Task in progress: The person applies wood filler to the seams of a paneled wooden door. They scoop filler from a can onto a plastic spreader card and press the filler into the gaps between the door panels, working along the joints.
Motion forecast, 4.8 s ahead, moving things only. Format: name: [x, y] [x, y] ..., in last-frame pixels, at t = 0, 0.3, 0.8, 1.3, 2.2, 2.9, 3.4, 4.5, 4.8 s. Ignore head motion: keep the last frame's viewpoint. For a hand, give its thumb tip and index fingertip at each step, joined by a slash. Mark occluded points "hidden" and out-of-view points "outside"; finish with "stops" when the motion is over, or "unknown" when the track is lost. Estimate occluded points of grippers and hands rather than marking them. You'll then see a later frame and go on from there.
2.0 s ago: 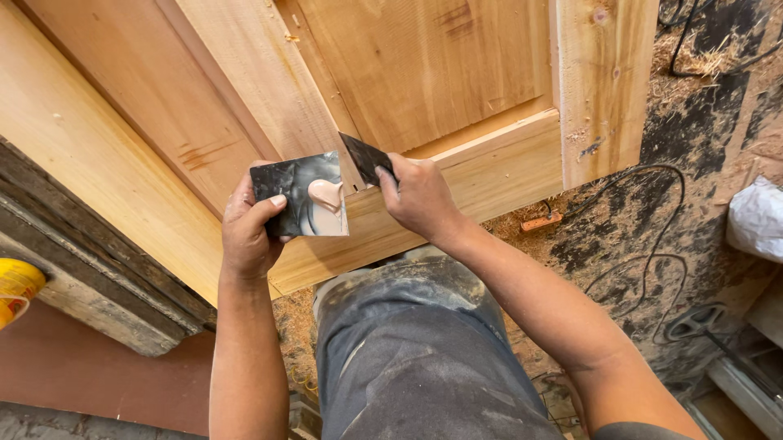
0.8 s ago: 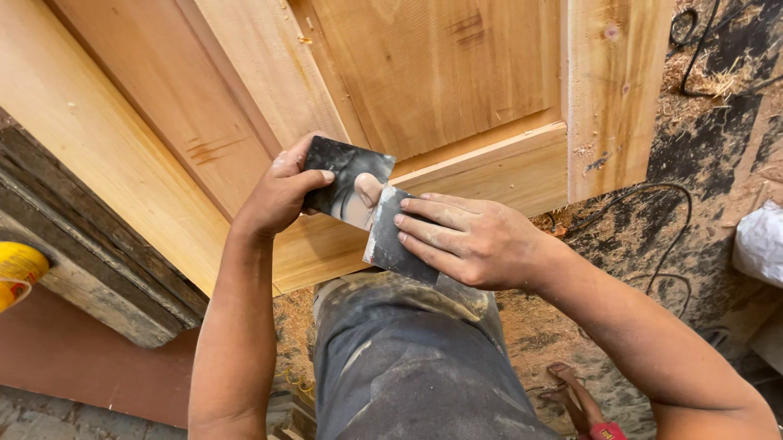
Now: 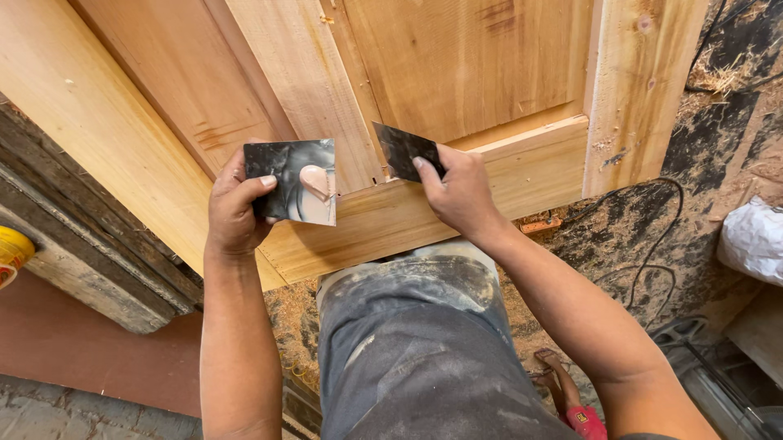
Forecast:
metal card with a blob of pink filler: [292, 182] [299, 181] [287, 176] [306, 192] [363, 180] [309, 192] [335, 191] [297, 202] [298, 199]
plain metal spreader card: [407, 153] [385, 155] [411, 153] [397, 149] [432, 218] [391, 263] [414, 223] [396, 204] [395, 201]
left hand: [269, 178]/[272, 157] [276, 178]/[280, 157] [264, 176]/[266, 154] [285, 191]/[288, 172] [346, 190]/[342, 172] [292, 197]/[290, 176] [319, 197]/[319, 175] [282, 212]/[277, 190] [282, 206]/[278, 187]
right hand: [419, 158]/[422, 165] [390, 166]/[393, 178] [422, 161]/[424, 169] [406, 152]/[410, 155] [438, 236]/[442, 219] [420, 284]/[400, 258] [441, 253]/[415, 224] [405, 228]/[386, 208] [401, 222]/[387, 203]

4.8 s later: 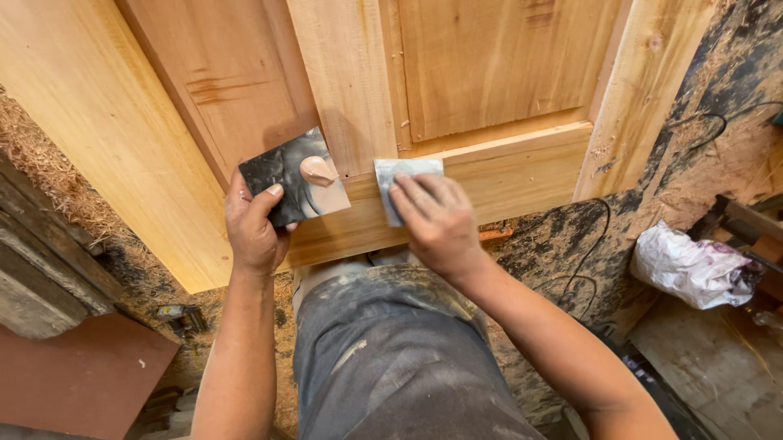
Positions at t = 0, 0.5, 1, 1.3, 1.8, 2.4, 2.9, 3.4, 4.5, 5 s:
metal card with a blob of pink filler: [294, 178] [306, 174] [417, 152] [515, 144] [556, 121] [558, 117] [501, 100] [478, 114] stops
plain metal spreader card: [407, 189] [417, 216] [484, 222] [528, 221] [663, 211] [640, 181] [600, 164] [568, 146] [565, 148] [574, 154]
left hand: [275, 184]/[272, 163] [284, 179]/[282, 159] [398, 160]/[397, 137] [497, 149]/[496, 125] [542, 129]/[540, 106] [546, 117]/[547, 98] [488, 105]/[484, 82] [465, 119]/[463, 98] stops
right hand: [411, 212]/[400, 190] [420, 235]/[406, 211] [485, 225]/[485, 201] [533, 232]/[534, 211] [689, 220]/[678, 212] [678, 207]/[647, 185] [629, 187]/[608, 161] [590, 169]/[576, 139] [585, 171]/[576, 141] [597, 176]/[585, 143]

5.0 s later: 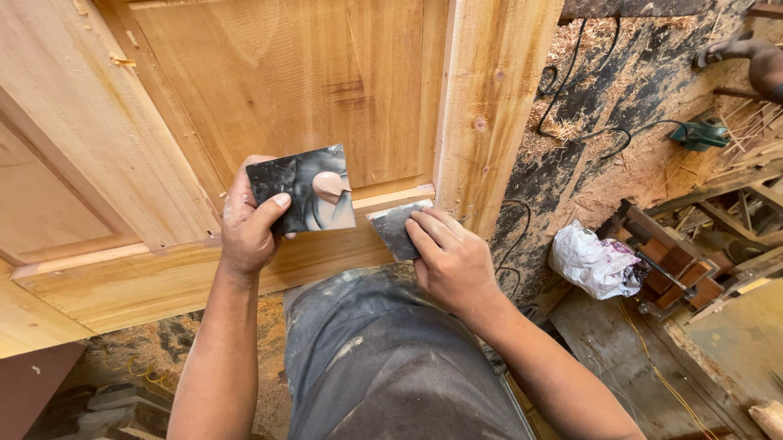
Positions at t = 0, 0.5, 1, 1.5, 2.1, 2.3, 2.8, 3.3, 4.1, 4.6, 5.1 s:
metal card with a blob of pink filler: [302, 191] [313, 192] [345, 186] [371, 200] [313, 176] [315, 181] [303, 182] [381, 207] [380, 213] [341, 189] [340, 184]
plain metal spreader card: [403, 229] [404, 208] [414, 257] [397, 258] [406, 216] [403, 211] [416, 238] [485, 236] [434, 262] [442, 223] [398, 230]
left hand: [284, 194]/[285, 173] [296, 194]/[297, 174] [332, 186]/[333, 168] [355, 200]/[361, 186] [296, 181]/[295, 161] [297, 184]/[296, 164] [285, 186]/[284, 165] [367, 209]/[366, 191] [370, 215]/[372, 197] [327, 194]/[322, 176] [324, 191]/[319, 170]
right hand: [424, 249]/[411, 220] [422, 229]/[415, 207] [437, 272]/[422, 243] [417, 284]/[406, 251] [429, 238]/[419, 208] [422, 227]/[417, 205] [441, 259]/[428, 231] [489, 253]/[484, 244] [454, 275]/[435, 258] [445, 231]/[448, 209] [409, 252]/[406, 223]

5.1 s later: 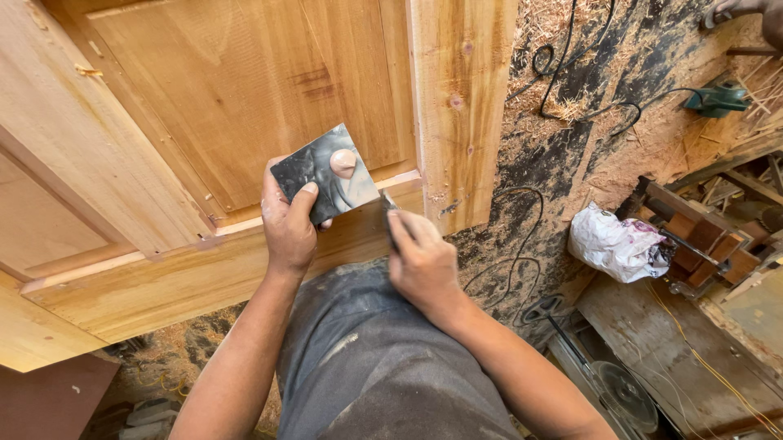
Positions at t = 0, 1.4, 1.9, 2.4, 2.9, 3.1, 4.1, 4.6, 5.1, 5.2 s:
metal card with a blob of pink filler: [325, 175] [373, 216] [317, 194] [323, 200] [323, 200] [320, 202] [329, 199] [391, 157] [603, 115] [665, 106]
plain metal spreader card: [390, 218] [416, 269] [410, 222] [410, 219] [405, 220] [410, 223] [418, 203] [506, 166] [720, 127] [758, 137]
left hand: [310, 183]/[303, 163] [361, 212]/[372, 196] [300, 188]/[304, 172] [307, 193]/[311, 179] [305, 195]/[310, 180] [303, 198]/[307, 183] [312, 195]/[316, 177] [374, 159]/[370, 137] [585, 125]/[589, 98] [643, 115]/[648, 81]
right hand: [404, 239]/[397, 209] [441, 296]/[413, 279] [432, 243]/[409, 222] [437, 239]/[412, 216] [426, 235]/[410, 218] [425, 234]/[410, 216] [439, 227]/[422, 197] [510, 183]/[498, 173] [714, 153]/[702, 144] [755, 158]/[734, 161]

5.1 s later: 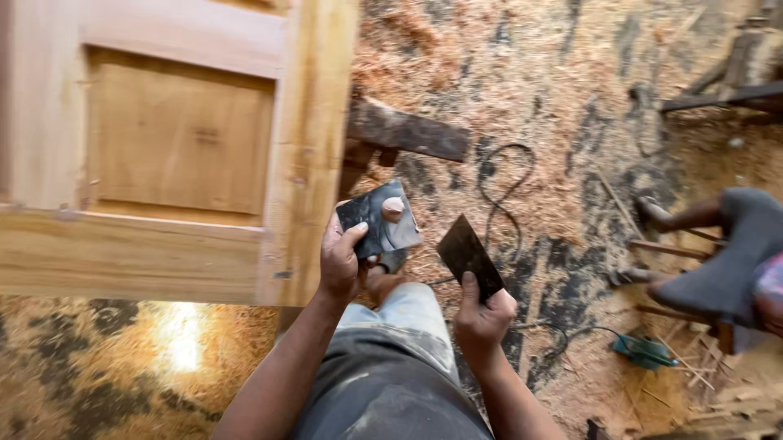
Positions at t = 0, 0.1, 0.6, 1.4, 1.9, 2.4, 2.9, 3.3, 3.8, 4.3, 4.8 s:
metal card with a blob of pink filler: [378, 221] [416, 223] [447, 162] outside outside outside [232, 66] [231, 82] [233, 74] [281, 115] [283, 112]
plain metal spreader card: [470, 258] [487, 265] [540, 192] outside outside outside outside outside [167, 10] [213, 32] [221, 13]
left hand: [362, 222]/[367, 206] [399, 224]/[400, 202] [435, 164]/[436, 149] outside outside outside [246, 74]/[237, 83] [253, 85]/[242, 101] [246, 78]/[239, 88] [298, 105]/[304, 135] [296, 105]/[302, 124]
right hand: [468, 277]/[464, 271] [487, 279]/[482, 286] [556, 194]/[550, 187] outside outside outside outside outside/[159, 7] outside/[165, 20] [189, 16]/[204, 34] [195, 3]/[197, 3]

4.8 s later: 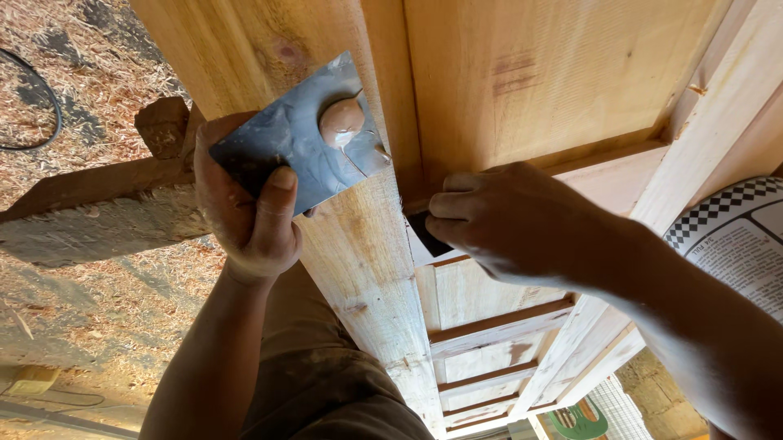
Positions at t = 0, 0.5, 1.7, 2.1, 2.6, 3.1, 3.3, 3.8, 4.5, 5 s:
metal card with a blob of pink filler: [302, 136] [295, 141] [302, 135] [381, 150] [590, 127] [601, 137] [639, 88] [628, 50] [643, 63] [638, 76]
plain metal spreader card: [432, 232] [424, 224] [416, 252] [407, 280] [614, 253] [607, 252] [612, 233] [616, 184] [605, 206] [634, 192]
left hand: [279, 169]/[261, 126] [273, 173]/[252, 128] [274, 167]/[257, 107] [356, 161]/[361, 121] [571, 118]/[597, 99] [584, 122]/[603, 114] [630, 64]/[651, 47] [615, 35]/[615, 16] [620, 52]/[640, 26] [610, 71]/[631, 43]
right hand: [464, 234]/[462, 234] [445, 226]/[447, 222] [415, 266]/[409, 252] [399, 291]/[390, 260] [606, 278]/[613, 250] [604, 289]/[595, 249] [608, 268]/[601, 229] [619, 213]/[621, 169] [620, 239]/[619, 197] [635, 207]/[639, 172]

